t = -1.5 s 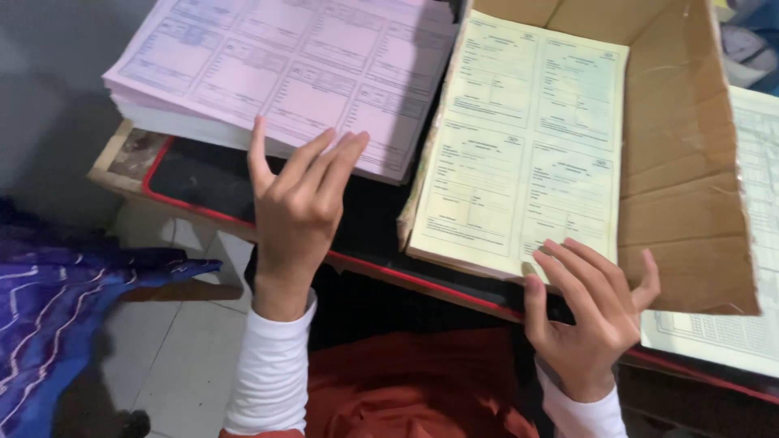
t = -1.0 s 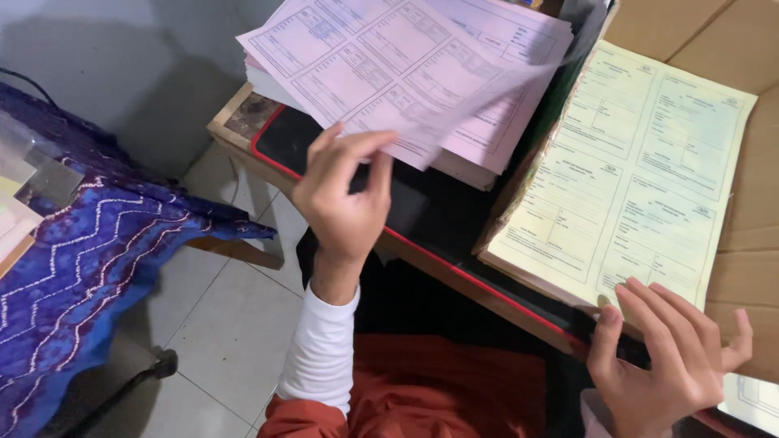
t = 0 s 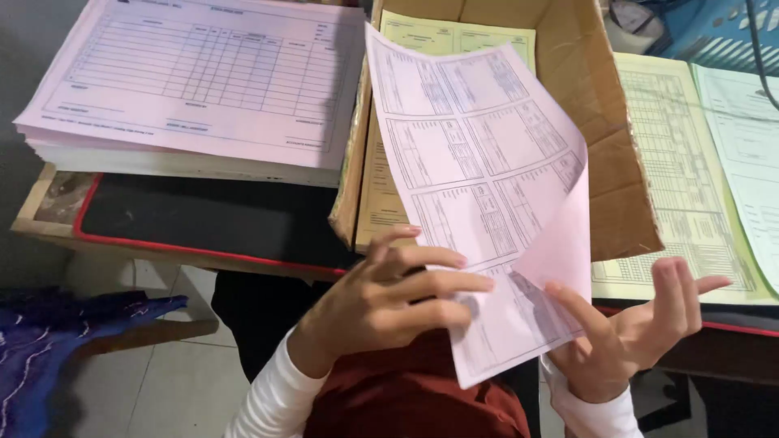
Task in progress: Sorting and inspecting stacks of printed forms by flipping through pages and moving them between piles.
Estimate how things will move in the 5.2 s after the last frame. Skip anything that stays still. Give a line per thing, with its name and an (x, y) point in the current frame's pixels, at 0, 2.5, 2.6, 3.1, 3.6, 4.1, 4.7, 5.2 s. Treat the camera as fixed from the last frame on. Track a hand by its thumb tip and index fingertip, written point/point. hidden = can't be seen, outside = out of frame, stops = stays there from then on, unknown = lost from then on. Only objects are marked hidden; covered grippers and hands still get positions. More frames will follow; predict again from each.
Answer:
pink eight-panel form: (487, 195) (458, 139) (458, 139) (458, 139) (458, 139) (458, 139) hidden hidden
green two-panel form with logo: (746, 158) hidden hidden hidden (653, 186) (495, 163) (451, 137) (453, 141)
left hand: (458, 309)/(459, 311) (408, 280)/(339, 183) (408, 279)/(339, 181) (406, 278)/(340, 180) (404, 274)/(341, 181) (404, 281)/(340, 184) (399, 264)/(335, 182) (395, 259)/(339, 186)

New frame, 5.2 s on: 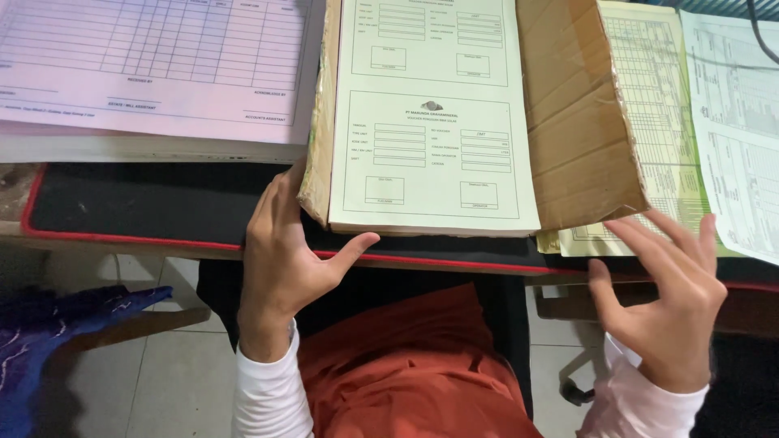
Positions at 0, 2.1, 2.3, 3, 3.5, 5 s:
yellow table form: (660, 134) (613, 128) (492, 102) (450, 116) (430, 110) (434, 103)
pink ruled table form: (152, 55) (152, 55) (152, 55) (152, 55) (152, 55) (301, 153)
left hand: (376, 234)/(307, 158) (423, 226)/(427, 210) (350, 281)/(275, 262) (392, 264)/(299, 179) (365, 225)/(313, 182) (461, 295)/(459, 312)
right hand: (599, 259)/(607, 232) (692, 245)/(676, 205) (445, 228)/(421, 219) (443, 257)/(437, 222) (464, 225)/(460, 193) (593, 216)/(625, 152)

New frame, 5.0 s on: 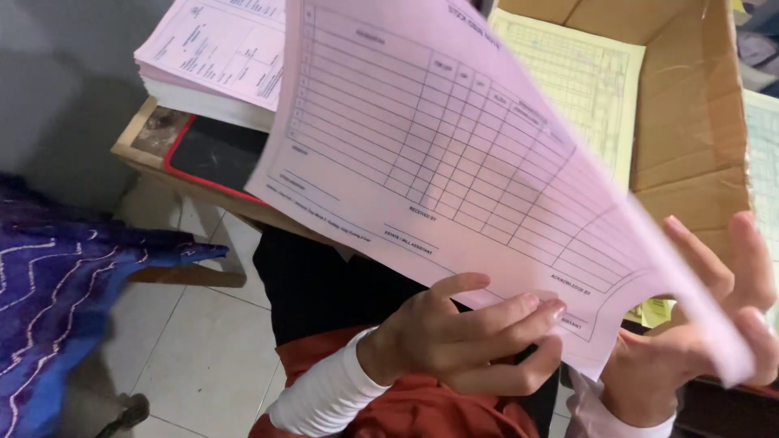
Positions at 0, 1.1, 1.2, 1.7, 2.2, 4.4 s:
pink ruled table form: (456, 164) (535, 326) (549, 325) (598, 270) (543, 190) (548, 152)
green checklist form: (764, 158) (764, 158) (764, 158) (764, 158) (764, 158) outside
left hand: (553, 332)/(548, 348) (555, 371)/(553, 376) (556, 373)/(558, 378) (517, 320)/(530, 322) (404, 268)/(452, 246) (454, 249)/(421, 168)
right hand: (694, 294)/(747, 240) (733, 358)/(742, 429) (740, 357)/(743, 422) (678, 388)/(699, 395) (587, 317)/(627, 303) outside

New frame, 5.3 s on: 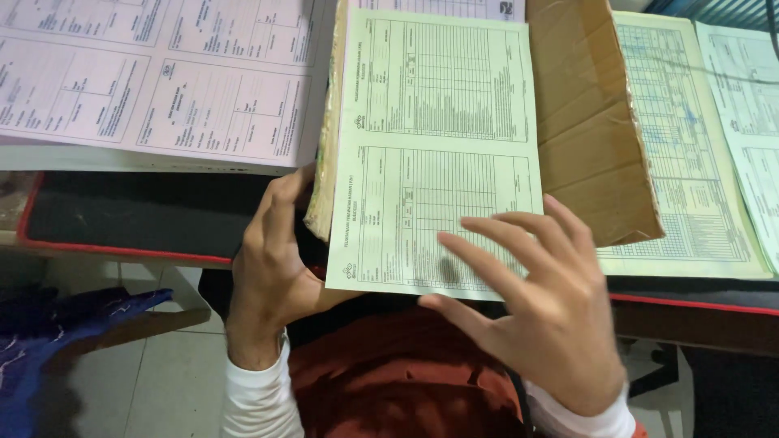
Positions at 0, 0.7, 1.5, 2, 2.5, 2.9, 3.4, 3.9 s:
green checklist form: (436, 152) (443, 124) (443, 124) (443, 124) hidden hidden hidden hidden
yellow table form with blue smudges: (682, 146) (682, 146) (725, 174) (551, 150) (456, 145) (439, 122) (403, 132) (403, 132)
pink four-panel form: (152, 67) (152, 67) (152, 67) (152, 67) (152, 67) (152, 67) (152, 67) (152, 114)
left hand: (380, 270)/(312, 170) (379, 248)/(317, 175) (380, 246)/(317, 176) (375, 279)/(319, 171) (392, 294)/(321, 168) (389, 247)/(318, 171) (264, 170)/(262, 135) (258, 172)/(265, 157)
right hand: (417, 300)/(440, 243) (681, 294)/(670, 293) outside (480, 250)/(453, 242) (418, 283)/(435, 244) (439, 247)/(443, 223) (446, 243)/(447, 229) (461, 254)/(460, 256)

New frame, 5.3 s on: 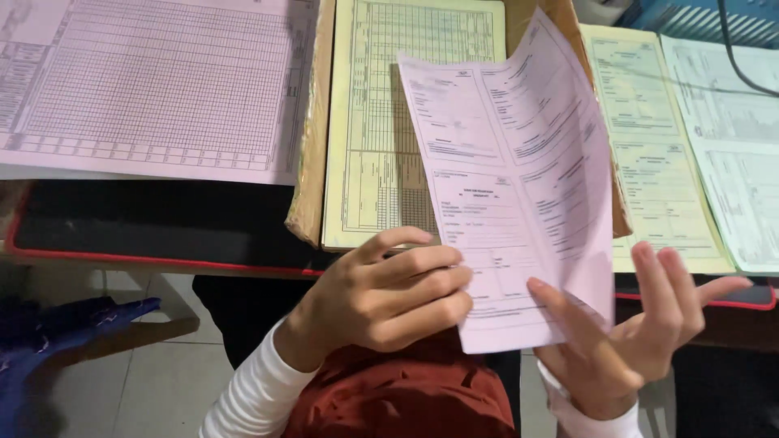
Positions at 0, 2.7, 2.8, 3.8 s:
pink four-panel form: (517, 195) (434, 122) stops
green checklist form: (730, 146) (704, 187) (610, 151) (440, 171)
left hand: (461, 301)/(458, 301) (376, 250)/(307, 186) (376, 252)/(308, 184) (370, 269)/(302, 180)
right hand: (520, 293)/(530, 290) (696, 211)/(686, 221) (665, 245)/(660, 236) (392, 325)/(406, 233)

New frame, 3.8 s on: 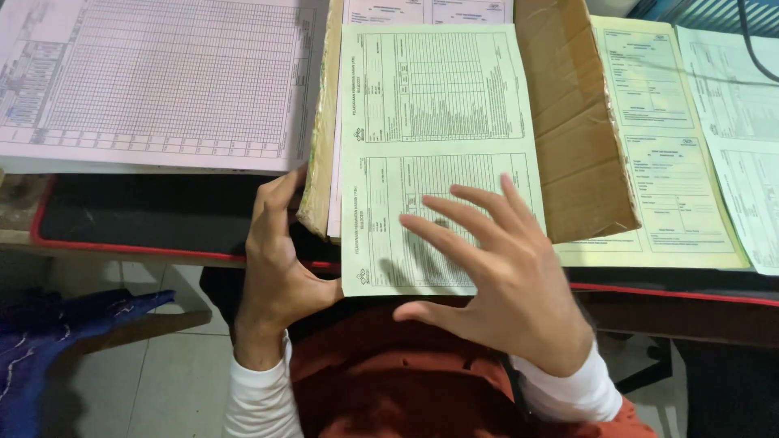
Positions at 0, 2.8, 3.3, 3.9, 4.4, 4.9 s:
green checklist form: (438, 158) (424, 132) (424, 132) (424, 132) hidden hidden
green checklist form: (736, 140) (725, 162) (604, 161) (417, 129) (407, 127) (418, 118)
left hand: (372, 258)/(303, 170) (363, 249)/(310, 183) (361, 251)/(308, 185) (355, 280)/(300, 186) (373, 294)/(299, 180) (376, 277)/(297, 182)
right hand: (392, 313)/(405, 222) (745, 239)/(736, 223) (649, 247)/(604, 223) (370, 230)/(341, 225) (481, 212)/(502, 148) (453, 262)/(450, 227)

